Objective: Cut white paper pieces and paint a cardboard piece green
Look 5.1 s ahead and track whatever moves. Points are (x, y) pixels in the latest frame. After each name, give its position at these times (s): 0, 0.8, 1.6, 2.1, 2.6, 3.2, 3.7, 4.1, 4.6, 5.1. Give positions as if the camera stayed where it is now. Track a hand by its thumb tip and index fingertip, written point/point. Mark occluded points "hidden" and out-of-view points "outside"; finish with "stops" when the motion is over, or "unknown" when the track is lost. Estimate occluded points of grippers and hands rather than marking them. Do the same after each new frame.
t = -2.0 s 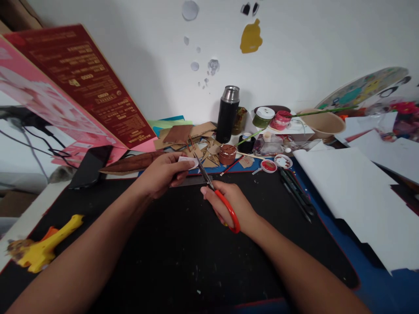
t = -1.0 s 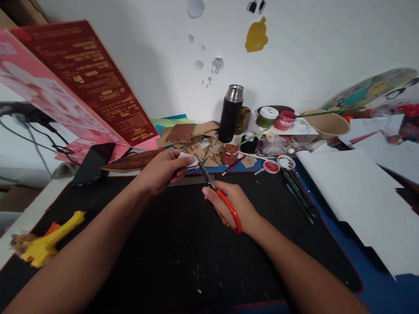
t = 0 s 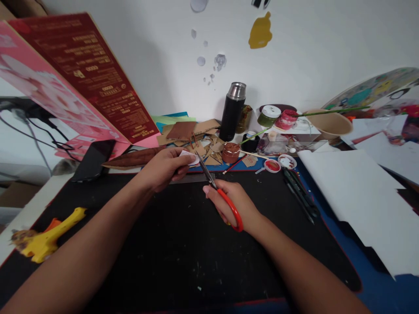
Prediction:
right hand: (203, 187)/(209, 201) (202, 189)/(211, 203) (203, 189)/(211, 202) (203, 189)/(211, 202) (203, 190)/(212, 203) (201, 190)/(214, 203) (198, 198)/(206, 201) (197, 206)/(204, 199) (197, 212)/(203, 198) (197, 201)/(203, 199)

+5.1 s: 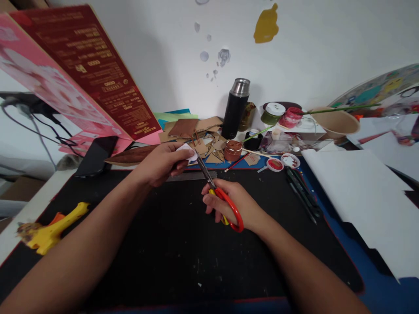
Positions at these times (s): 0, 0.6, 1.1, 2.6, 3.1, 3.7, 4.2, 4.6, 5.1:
left hand: (198, 154)/(184, 160) (199, 155)/(185, 162) (199, 156)/(186, 162) (205, 158)/(191, 165) stops
right hand: (198, 198)/(204, 196) (201, 189)/(206, 199) (201, 189)/(208, 200) (202, 189)/(211, 199) (201, 189)/(211, 199) (201, 189)/(214, 200) (201, 191)/(211, 199) (199, 200)/(206, 195) (200, 191)/(205, 196)

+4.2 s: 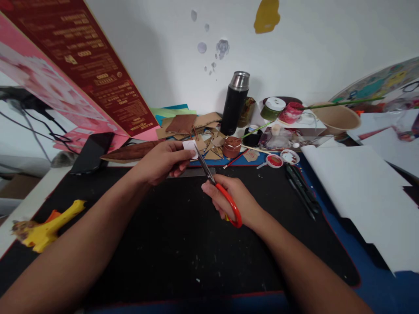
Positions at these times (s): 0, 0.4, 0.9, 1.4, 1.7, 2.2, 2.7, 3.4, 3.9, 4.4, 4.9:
right hand: (199, 187)/(209, 196) (197, 197)/(204, 192) (198, 188)/(204, 193) (200, 185)/(207, 197) stops

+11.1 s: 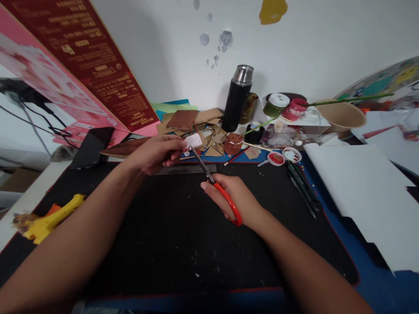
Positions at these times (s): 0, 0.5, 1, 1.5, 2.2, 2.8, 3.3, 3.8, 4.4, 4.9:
small white paper piece: (193, 141) (186, 132) (187, 133) (191, 135) (195, 142) (197, 143) (199, 150) (200, 149) (200, 144) (201, 148)
left hand: (192, 149)/(180, 153) (183, 135)/(173, 144) (184, 136)/(173, 145) (188, 140)/(178, 147) (190, 143)/(184, 152) (192, 146)/(184, 154) (196, 154)/(187, 161) (197, 155)/(189, 159) (197, 151)/(187, 157) (197, 156)/(187, 159)
right hand: (200, 185)/(216, 197) (199, 186)/(208, 196) (201, 193)/(197, 194) (204, 177)/(201, 192) (202, 179)/(201, 194) (202, 179)/(202, 194) (200, 182)/(203, 197) (200, 183)/(207, 197) stops

